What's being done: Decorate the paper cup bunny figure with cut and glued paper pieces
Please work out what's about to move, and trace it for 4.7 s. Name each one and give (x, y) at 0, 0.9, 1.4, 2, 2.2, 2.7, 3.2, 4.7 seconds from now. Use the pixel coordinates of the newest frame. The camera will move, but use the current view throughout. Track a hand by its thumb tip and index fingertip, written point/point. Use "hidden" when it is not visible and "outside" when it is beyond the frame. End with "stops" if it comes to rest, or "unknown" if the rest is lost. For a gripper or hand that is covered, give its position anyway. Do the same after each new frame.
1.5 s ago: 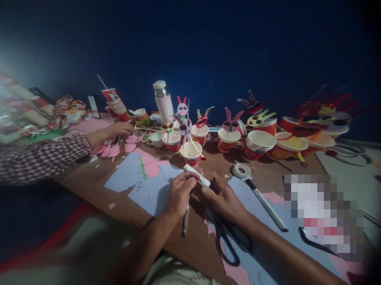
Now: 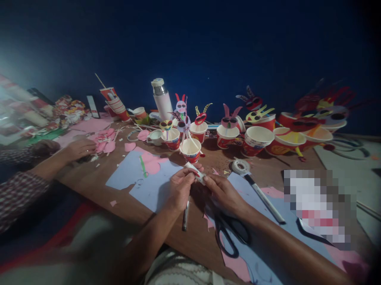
white glue stick: (195, 172) (195, 171) (195, 171) (197, 172) (198, 173) (201, 172) (222, 163) (224, 161)
small red paper cutout: hidden hidden hidden hidden hidden (201, 179) (193, 174) (199, 180)
right hand: (205, 177)/(208, 192) (204, 178)/(204, 190) (203, 179)/(203, 189) (200, 183)/(204, 184) (199, 185)/(205, 185) (205, 179)/(202, 178) (223, 166)/(225, 162) (206, 183)/(203, 181)

